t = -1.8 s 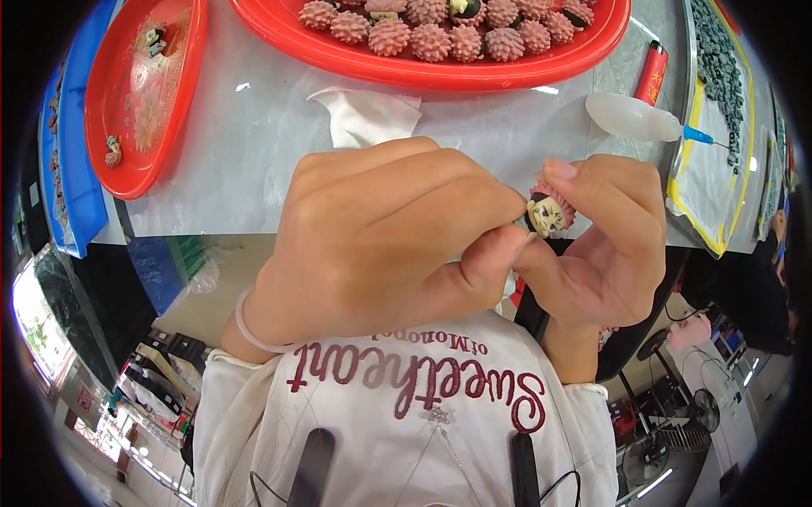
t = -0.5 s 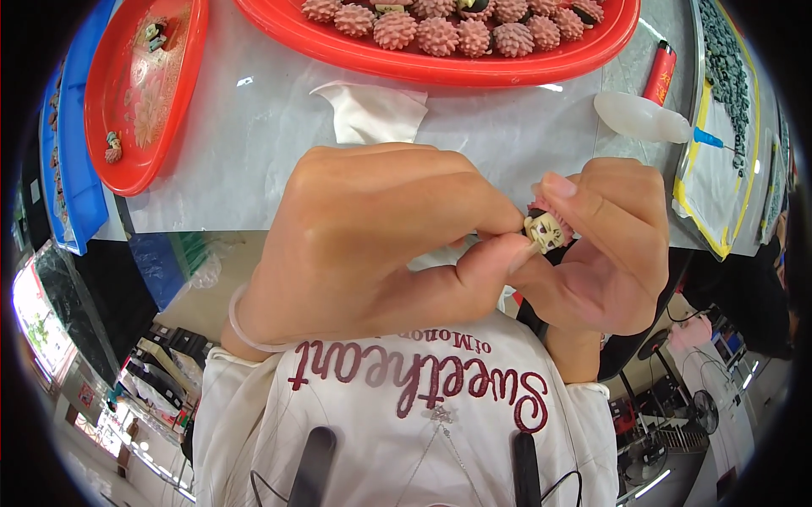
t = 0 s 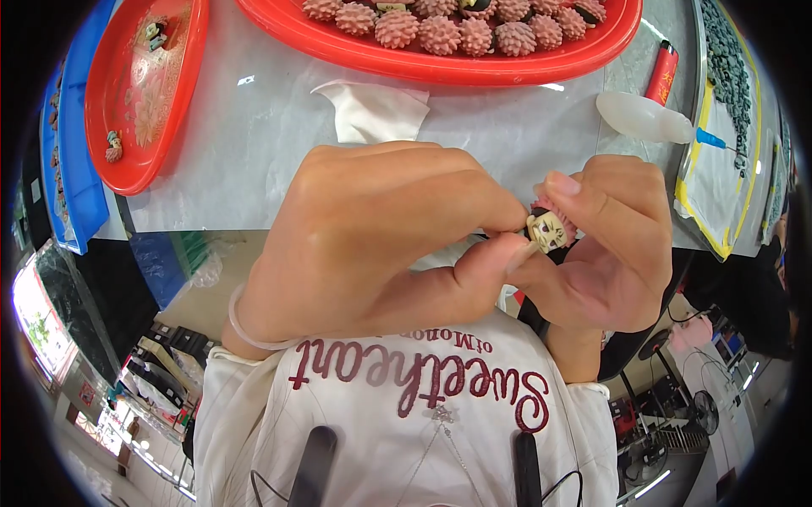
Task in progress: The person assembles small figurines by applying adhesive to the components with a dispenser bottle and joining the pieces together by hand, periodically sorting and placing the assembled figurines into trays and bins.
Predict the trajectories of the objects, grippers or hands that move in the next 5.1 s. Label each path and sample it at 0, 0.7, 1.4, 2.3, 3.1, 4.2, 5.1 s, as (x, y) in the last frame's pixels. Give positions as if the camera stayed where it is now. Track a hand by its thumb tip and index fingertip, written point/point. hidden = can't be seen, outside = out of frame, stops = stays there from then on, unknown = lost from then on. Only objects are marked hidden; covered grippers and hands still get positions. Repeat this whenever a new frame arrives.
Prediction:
pink-haired figurine with gray body: (548, 227) (570, 211) (143, 45) (144, 67) stops
glue bottle with blue needle tip: (648, 120) (648, 120) (648, 120) (648, 120) (719, 236) (690, 283) (627, 122)
pink-haired figurine head: hidden hidden hidden outside (531, 177) (521, 172) (532, 180)
left hand: (484, 239)/(492, 223) (518, 254)/(525, 184) (147, 37)/outside outside (522, 191)/(525, 142) (521, 192)/(524, 137) (535, 188)/(503, 151)
right hand: (477, 260)/(567, 174) (511, 237)/(606, 159) (549, 300)/(621, 202) (658, 159)/(685, 138) (719, 309)/(738, 195) (662, 376)/(729, 249) (739, 119)/(741, 108)

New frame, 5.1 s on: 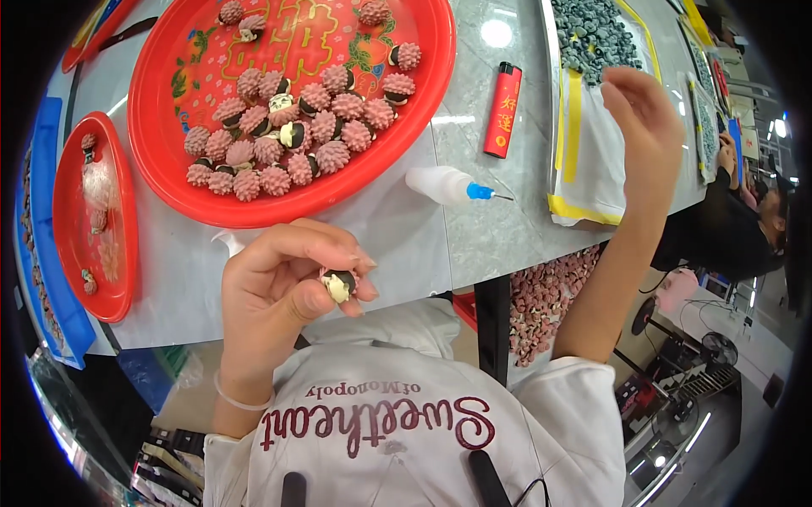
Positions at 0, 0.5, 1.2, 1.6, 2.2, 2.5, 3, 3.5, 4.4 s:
glue bottle with blue needle tip: (443, 185) (443, 185) (443, 185) (443, 185) (443, 185) (443, 185) (434, 192) (532, 281) (445, 341)
pink-haired figurine head: (337, 284) (354, 297) (364, 313) (368, 314) (89, 222) (82, 233) (70, 252) stops
gray-blue figurine body: hidden (591, 229) (389, 319) (386, 318) (93, 207) (84, 219) (70, 239) stops
left hand: (330, 294)/(336, 256) (338, 320)/(360, 263) (347, 345)/(352, 265) (365, 357)/(360, 279) (97, 215)/(95, 187) (150, 46)/(165, 23) (289, 286)/(275, 225) (351, 312)/(365, 260) (342, 302)/(361, 250)
right hand: (611, 91)/(612, 78) (627, 215)/(619, 180) (401, 343)/(430, 300) (400, 315)/(417, 316) (509, 299)/(521, 239) (541, 224)/(548, 201) (450, 210)/(459, 161) (576, 304)/(582, 196) (534, 396)/(551, 285)

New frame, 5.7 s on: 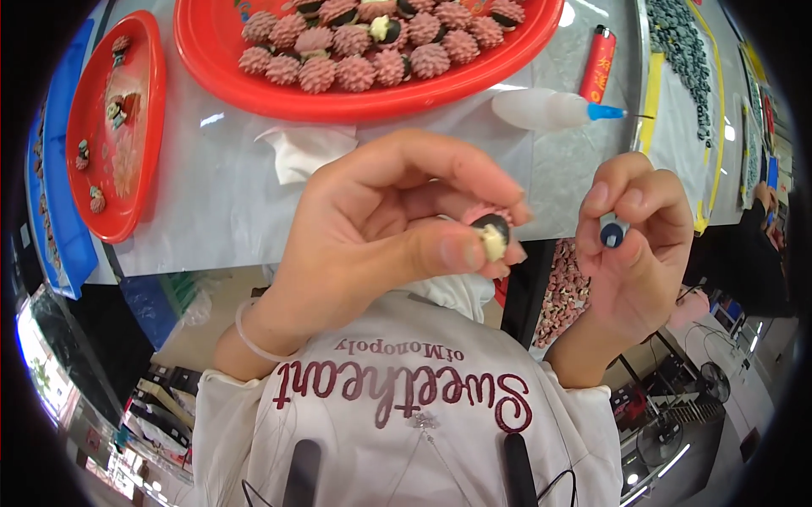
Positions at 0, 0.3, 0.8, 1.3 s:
pink-haired figurine head: (488, 233) (480, 238) (483, 253) (473, 228)
gray-blue figurine body: (613, 234) (550, 241) (523, 255) (498, 234)
left hand: (496, 238)/(480, 183) (482, 260)/(474, 183) (485, 277)/(481, 202) (499, 263)/(476, 175)
right hand: (630, 251)/(623, 192) (562, 277)/(585, 230) (514, 283)/(566, 252) (504, 257)/(532, 247)

